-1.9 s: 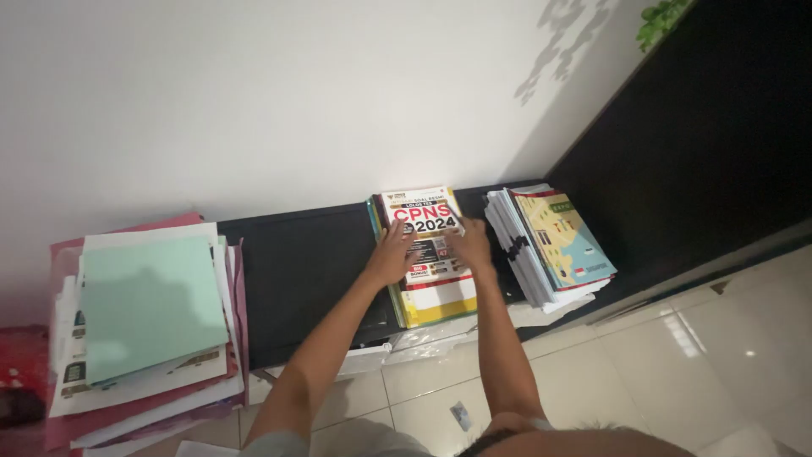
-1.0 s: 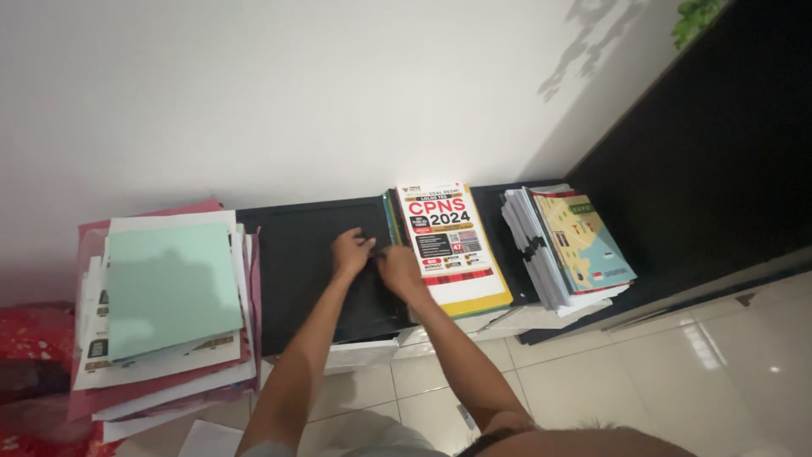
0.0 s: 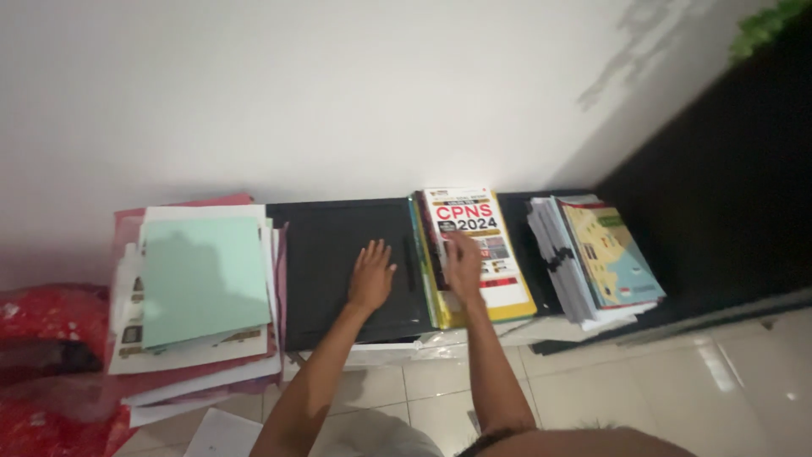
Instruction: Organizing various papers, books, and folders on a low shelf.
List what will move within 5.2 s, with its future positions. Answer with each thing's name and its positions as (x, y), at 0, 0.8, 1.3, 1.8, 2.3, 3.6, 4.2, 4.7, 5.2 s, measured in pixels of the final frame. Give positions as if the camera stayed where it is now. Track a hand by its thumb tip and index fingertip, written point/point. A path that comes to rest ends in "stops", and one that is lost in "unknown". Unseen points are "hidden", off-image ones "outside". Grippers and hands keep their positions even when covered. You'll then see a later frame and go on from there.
left hand: (390, 264)/(386, 247) (406, 271)/(403, 249) (402, 261)/(398, 241) (403, 263)/(397, 244) (400, 273)/(394, 253) (387, 290)/(368, 254) (340, 301)/(336, 282) (237, 237)/(233, 193) (99, 341)/(103, 318)
right hand: (452, 242)/(448, 234) (458, 250)/(463, 238) (455, 248)/(455, 246) (451, 254)/(452, 251) (446, 261)/(452, 251) (440, 265)/(450, 233) (411, 292)/(422, 286) (373, 218)/(365, 199) (222, 297)/(222, 274)

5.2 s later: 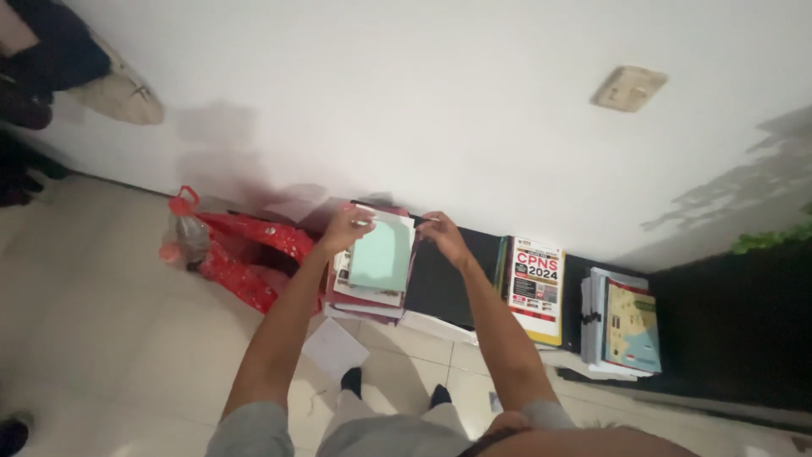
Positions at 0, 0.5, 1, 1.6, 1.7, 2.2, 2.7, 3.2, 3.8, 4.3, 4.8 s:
mint green notebook: (382, 253) (382, 253) (374, 247) (382, 250) (382, 250) (389, 253) (407, 262) (434, 278) (445, 288) (441, 286) (449, 267)
cream notepad with loose white sheets: hidden hidden hidden hidden hidden (371, 220) (371, 220) (371, 220) (391, 234) (389, 228) (380, 233)
white sheet of black and gold labels: (346, 268) (346, 268) (346, 268) (346, 268) (346, 268) (346, 268) (346, 268) (346, 268) (346, 268) (346, 268) (349, 237)
left hand: (373, 223)/(373, 215) (354, 253)/(354, 245) (354, 253)/(347, 245) (360, 257)/(355, 253) (361, 258)/(356, 254) (370, 266)/(364, 262) (386, 275)/(381, 269) (412, 290)/(407, 282) (414, 288)/(409, 266) (390, 281)/(392, 262) (347, 256)/(328, 239)
right hand: (421, 225)/(421, 216) (396, 260)/(399, 252) (390, 265)/(396, 255) (398, 267)/(404, 256) (399, 267)/(406, 255) (410, 267)/(416, 255) (426, 281)/(434, 269) (454, 299)/(462, 286) (460, 307)/(470, 298) (455, 304)/(462, 295) (394, 257)/(411, 248)

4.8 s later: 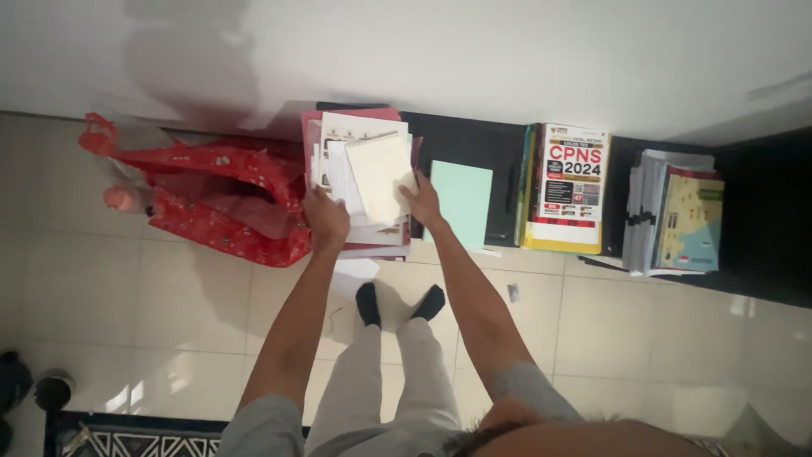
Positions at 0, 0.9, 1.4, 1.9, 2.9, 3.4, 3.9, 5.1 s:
cream notepad with loose white sheets: (379, 176) (415, 193) (469, 209) (492, 214) stops
white sheet of black and gold labels: (339, 165) (356, 175) (366, 175) (472, 192) (581, 196) (576, 197) (577, 187) (577, 187)
purple illustrated book: hidden (344, 183) (344, 183) (344, 183) (344, 183) (344, 183) (344, 183) (372, 194)
left hand: (343, 200)/(314, 183) (361, 200)/(350, 179) (345, 192)/(332, 178) (435, 204)/(424, 188) (550, 219)/(553, 205) (558, 223)/(557, 207) (478, 195)/(474, 181) (346, 209)/(347, 194)
right hand: (400, 186)/(420, 168) (424, 207)/(440, 199) (474, 222)/(490, 214) (491, 208)/(488, 203) (604, 217)/(618, 207) (596, 219)/(611, 208) (559, 205)/(565, 196) (395, 204)/(394, 198)

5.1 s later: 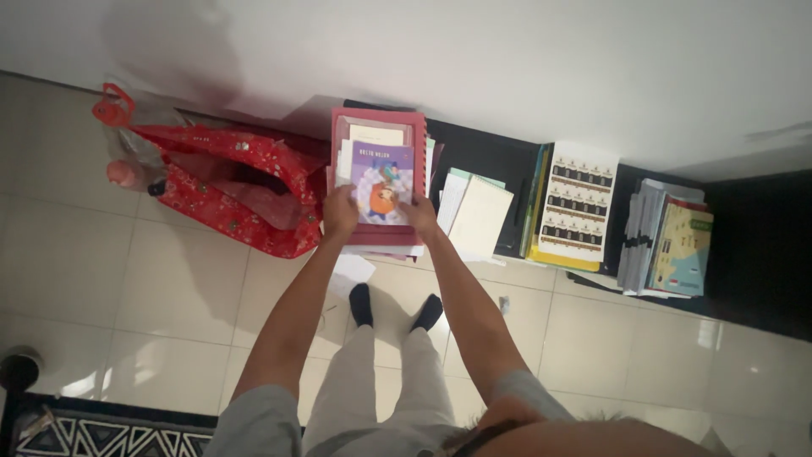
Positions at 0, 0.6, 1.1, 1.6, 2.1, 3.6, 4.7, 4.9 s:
purple illustrated book: (382, 184) (470, 201) (477, 210) (466, 223) (466, 223) hidden hidden hidden
clear plastic sleeve with cream papers: (377, 133) (377, 133) (372, 173) (398, 190) (467, 203) (501, 201) stops
red folder with striped edge: (377, 178) (377, 178) (377, 178) (368, 177) (374, 177) (334, 165) (398, 275) (407, 278)
left hand: (350, 201)/(352, 187) (358, 205)/(338, 176) (357, 207)/(330, 176) (351, 201)/(344, 186) (347, 202)/(327, 183) (318, 205)/(302, 193) (366, 226)/(363, 230) (379, 248)/(383, 239)
right hand: (397, 202)/(397, 196) (483, 221)/(484, 214) (470, 219)/(481, 217) (420, 216)/(427, 210) (481, 230)/(492, 225) (417, 204)/(416, 197) (446, 222)/(436, 225) (446, 211)/(431, 215)

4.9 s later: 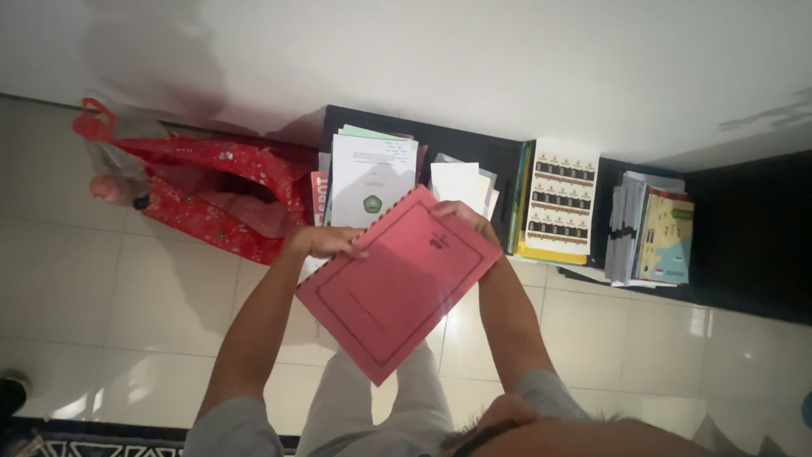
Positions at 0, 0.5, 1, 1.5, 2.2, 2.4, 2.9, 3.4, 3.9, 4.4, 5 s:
red folder with striped edge: (398, 282) (385, 195) (372, 200) (367, 198) stops
left hand: (368, 252)/(373, 243) (352, 207)/(350, 196) (343, 208)/(334, 201) (335, 208)/(324, 196) stops
right hand: (435, 212)/(421, 216) (432, 210)/(421, 201) (426, 224)/(425, 217) (508, 233)/(551, 224) (529, 212)/(548, 205) (539, 216)/(562, 191) (521, 223)/(548, 191) (527, 222)/(523, 204) (530, 226)/(526, 201) (511, 227)/(522, 205) (516, 228)/(520, 202)

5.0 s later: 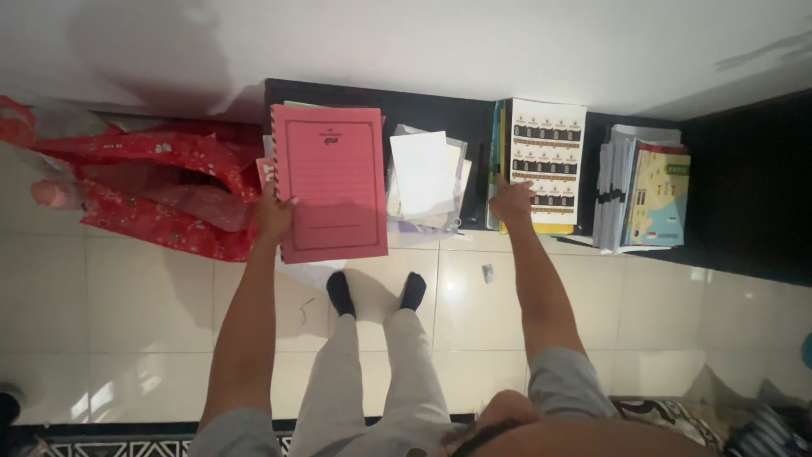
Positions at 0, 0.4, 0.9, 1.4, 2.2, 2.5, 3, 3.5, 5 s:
red folder with striped edge: (330, 183) (370, 181) (433, 186) stops
white document with green emblem: hidden (297, 163) (329, 179) (329, 182) (330, 186) (334, 189) (333, 190) (332, 192) (331, 203)
left hand: (298, 198)/(283, 184) (330, 196)/(319, 180) (315, 191)/(284, 174) (304, 205)/(281, 189) (303, 205)/(285, 190) (302, 203)/(282, 191) (301, 208)/(283, 194) (299, 211)/(284, 195) (301, 224)/(284, 208)
right hand: (496, 197)/(499, 169) (430, 192)/(434, 180) (465, 200)/(470, 193) (400, 194)/(407, 175) (367, 201)/(371, 193) (369, 207)/(370, 199) (369, 212)/(370, 197) (368, 215)/(368, 198) (368, 225)/(367, 209)

